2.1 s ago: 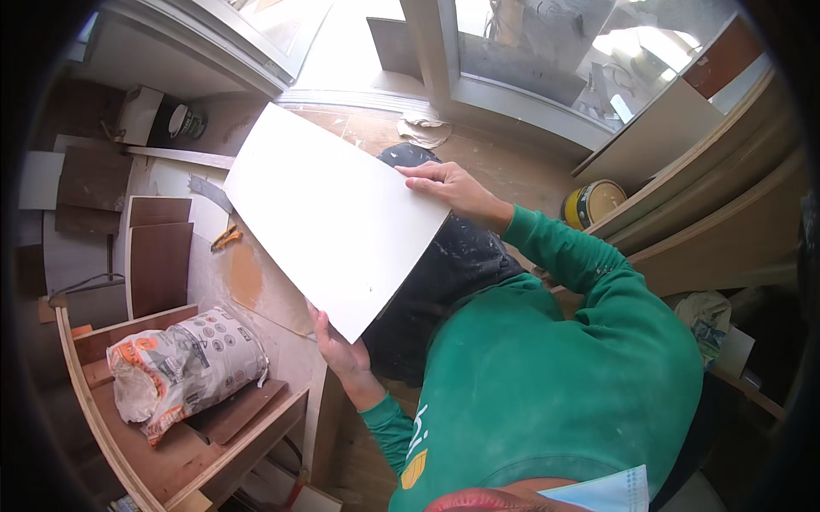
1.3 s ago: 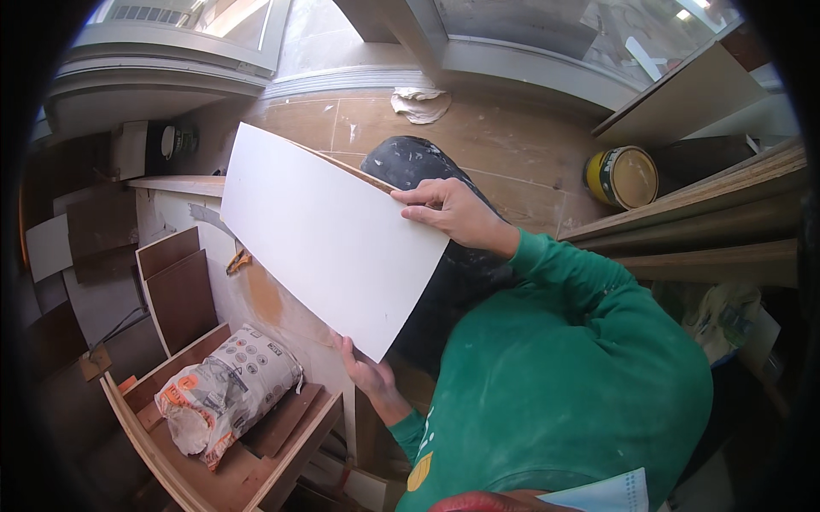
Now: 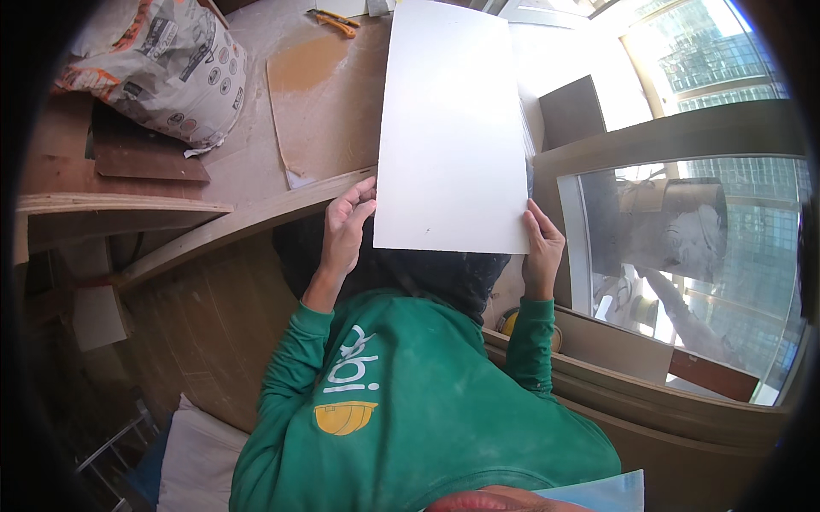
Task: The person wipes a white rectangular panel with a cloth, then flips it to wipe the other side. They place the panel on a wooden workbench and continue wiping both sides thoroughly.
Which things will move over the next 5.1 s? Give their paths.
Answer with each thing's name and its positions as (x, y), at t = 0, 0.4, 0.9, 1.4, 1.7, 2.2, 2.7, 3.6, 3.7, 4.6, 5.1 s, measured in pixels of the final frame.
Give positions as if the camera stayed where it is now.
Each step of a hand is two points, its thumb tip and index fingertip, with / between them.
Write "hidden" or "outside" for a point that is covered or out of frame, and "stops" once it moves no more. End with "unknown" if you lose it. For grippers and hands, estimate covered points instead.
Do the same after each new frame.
left hand: (374, 201)/(379, 176) (368, 202)/(378, 183) (387, 206)/(382, 185) (390, 207)/(385, 187) (386, 210)/(382, 192) (357, 210)/(352, 195) (336, 198)/(331, 184) (335, 206)/(328, 184) (340, 210)/(333, 187) (354, 215)/(343, 193) (356, 213)/(347, 191)
right hand: (526, 212)/(528, 200) (532, 214)/(533, 202) (533, 215)/(534, 203) (532, 217)/(534, 205) (527, 217)/(528, 205) (512, 219)/(514, 208) (502, 217)/(507, 203) (501, 216)/(500, 207) (502, 215)/(500, 210) (504, 216)/(507, 210) (505, 215)/(510, 208)

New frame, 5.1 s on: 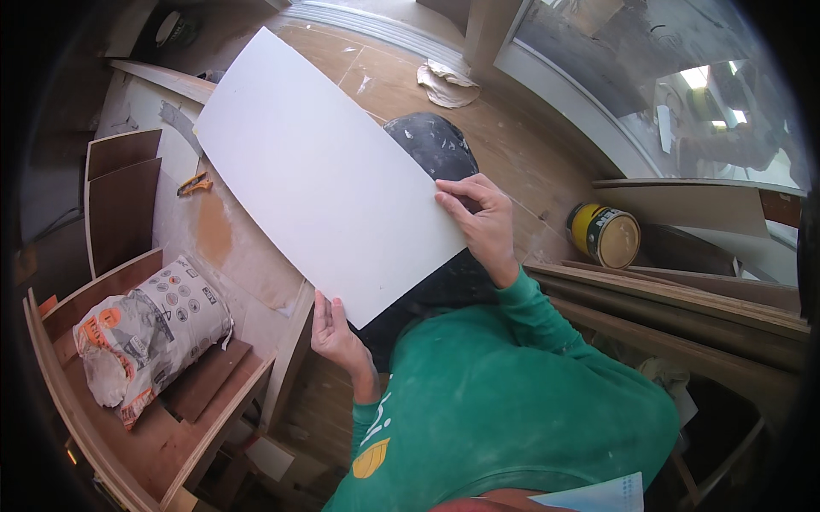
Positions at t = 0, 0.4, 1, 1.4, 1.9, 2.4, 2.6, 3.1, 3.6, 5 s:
white rectangular panel: (324, 173) (326, 172) (322, 179) (321, 173) (315, 180) (318, 185) (311, 165) (320, 165) (331, 157) (282, 195)
left hand: (335, 302)/(317, 291) (335, 302)/(317, 290) (344, 293)/(328, 283) (346, 285)/(320, 281) (356, 276)/(359, 265) (358, 279)/(362, 264) (358, 277)/(354, 258) (361, 278)/(350, 260) (354, 281)/(353, 262) (234, 288)/(223, 294)
right hand: (441, 198)/(442, 183) (442, 198)/(442, 178) (451, 190)/(446, 173) (465, 179)/(459, 151) (334, 245)/(294, 188) (272, 171)/(250, 123) (233, 125)/(224, 86) (216, 122)/(208, 94) (255, 77)/(260, 35) (310, 45)/(341, 36)

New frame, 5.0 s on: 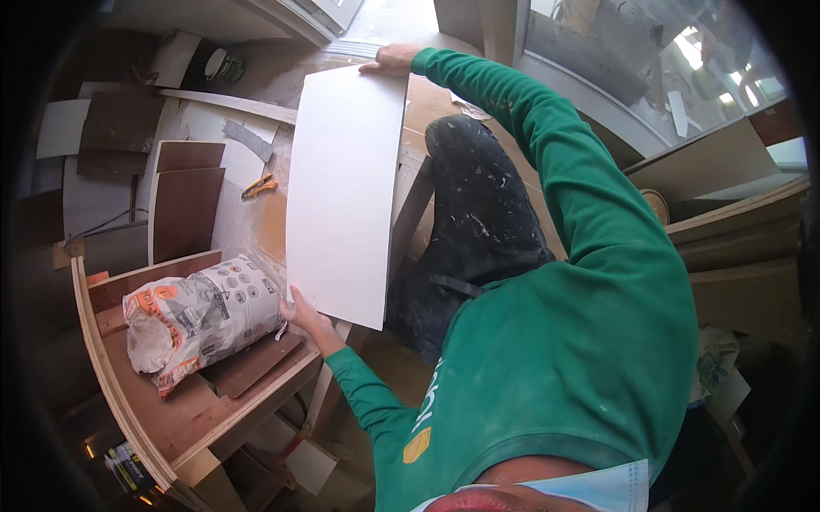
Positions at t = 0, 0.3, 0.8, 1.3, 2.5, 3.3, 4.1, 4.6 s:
white rectangular panel: (343, 189) (343, 181) (345, 204) (350, 188) (357, 171) (354, 187) (346, 195) (351, 177)
left hand: (292, 275)/(279, 284) (342, 238)/(302, 237) (356, 230)/(318, 221) (363, 233)/(312, 227) (309, 110)/(301, 124) (308, 215)/(295, 225) (301, 223)/(285, 225) (304, 214)/(284, 218)
right hand: (364, 62)/(388, 56) (349, 79)/(352, 48) (345, 175)/(336, 128) (324, 181)/(313, 149) (345, 80)/(361, 68) (320, 164)/(300, 124) (367, 265)/(329, 239) (310, 153)/(289, 118)

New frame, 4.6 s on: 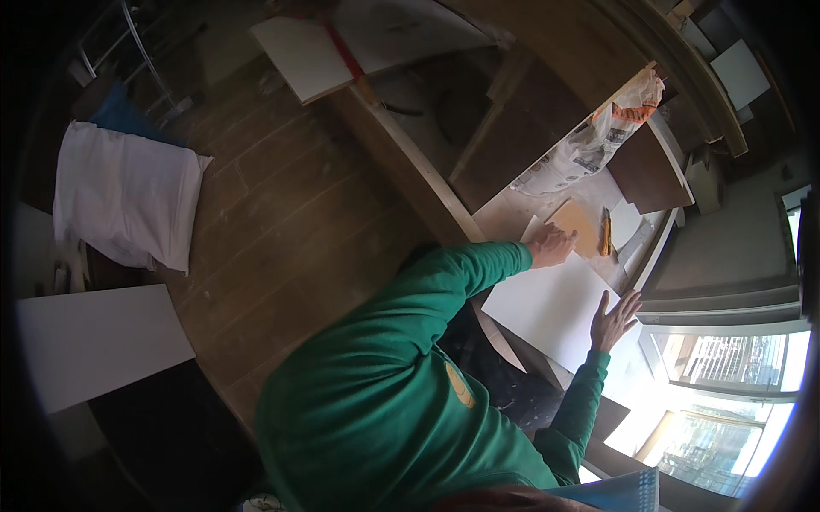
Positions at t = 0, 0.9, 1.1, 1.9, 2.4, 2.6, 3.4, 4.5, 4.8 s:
white rectangular panel: (570, 314) (570, 318) (572, 318) (541, 287) (552, 313) (560, 317) (572, 325) (563, 310) (572, 329)
crumpled off-white cloth: (540, 400) (540, 400) (540, 400) (514, 396) (583, 431) (583, 363) (570, 308) (560, 266) (629, 332)
left hand: (567, 254)/(576, 238) (596, 346)/(620, 325) (593, 348)/(617, 330) (518, 210)/(513, 183) (513, 245)/(504, 197) (526, 252)/(523, 202) (551, 298)/(559, 254) (547, 299)/(564, 255) (553, 314)/(572, 267)
right hand: (604, 299)/(631, 299) (600, 358)/(613, 369) (577, 398)/(580, 410) (505, 402)/(510, 401) (577, 434)/(579, 430) (577, 386)/(589, 372) (558, 283)/(585, 278) (561, 241)/(578, 235) (630, 295)/(643, 305)

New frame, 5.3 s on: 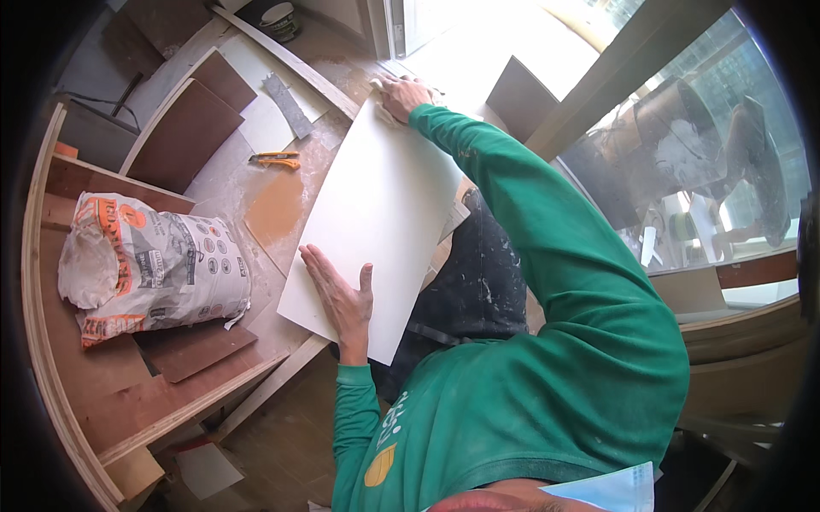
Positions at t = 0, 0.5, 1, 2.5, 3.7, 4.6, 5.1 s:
white rectangular panel: (382, 220) (372, 224) (379, 219) (383, 201) (387, 199) (387, 219) (404, 232)
crumpled off-white cloth: (402, 97) (367, 172) (405, 129) (434, 140) (415, 131) (330, 283) (400, 124)
left hand: (371, 262)/(306, 247) (373, 268)/(307, 252) (377, 265)/(328, 243) (375, 241)/(334, 233) (382, 241)/(343, 234) (345, 330)/(338, 354) (388, 354)/(400, 358)
right hand: (374, 94)/(370, 78) (337, 173)/(338, 137) (375, 130)/(385, 99) (405, 147)/(406, 116) (400, 155)/(380, 126) (333, 313)/(296, 298) (408, 156)/(372, 142)

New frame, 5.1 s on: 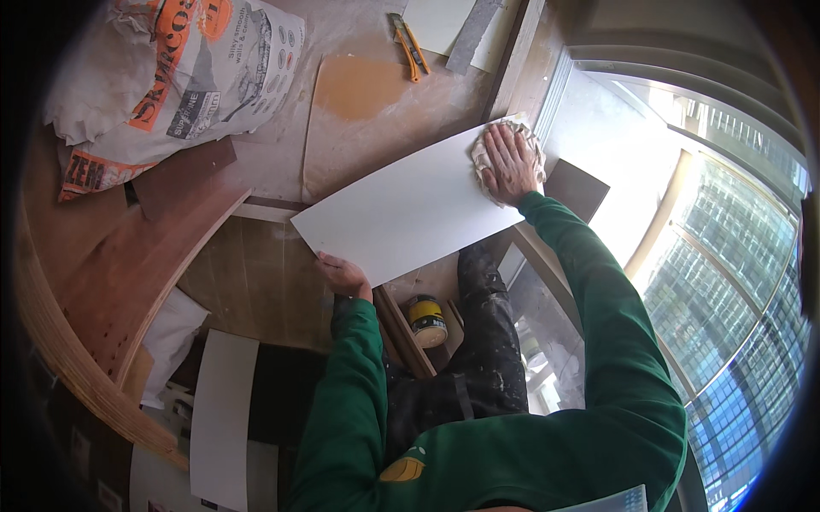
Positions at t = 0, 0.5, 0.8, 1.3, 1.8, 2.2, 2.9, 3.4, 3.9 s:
white rectangular panel: (416, 207) (432, 198) (414, 208) (425, 204) (422, 207) (415, 215) (421, 205) (436, 199) (428, 203)
crumpled off-white cloth: (509, 159) (327, 213) (461, 151) (324, 204) (446, 146) (492, 134) (515, 156) (327, 239) (508, 147)
left hand: (320, 251)/(322, 252) (322, 255)/(327, 257) (322, 252)/(328, 251) (328, 254)/(325, 253) (308, 258)/(316, 255) (316, 256)/(329, 257) (312, 253)/(321, 254) (277, 267)/(274, 260) (399, 168)/(370, 148)
right hand: (482, 176)/(481, 138) (309, 233)/(287, 208) (437, 167)/(423, 132) (302, 227)/(284, 197) (431, 151)/(423, 113) (458, 132)/(456, 96) (519, 130)/(524, 112) (304, 242)/(294, 211) (513, 126)/(522, 114)

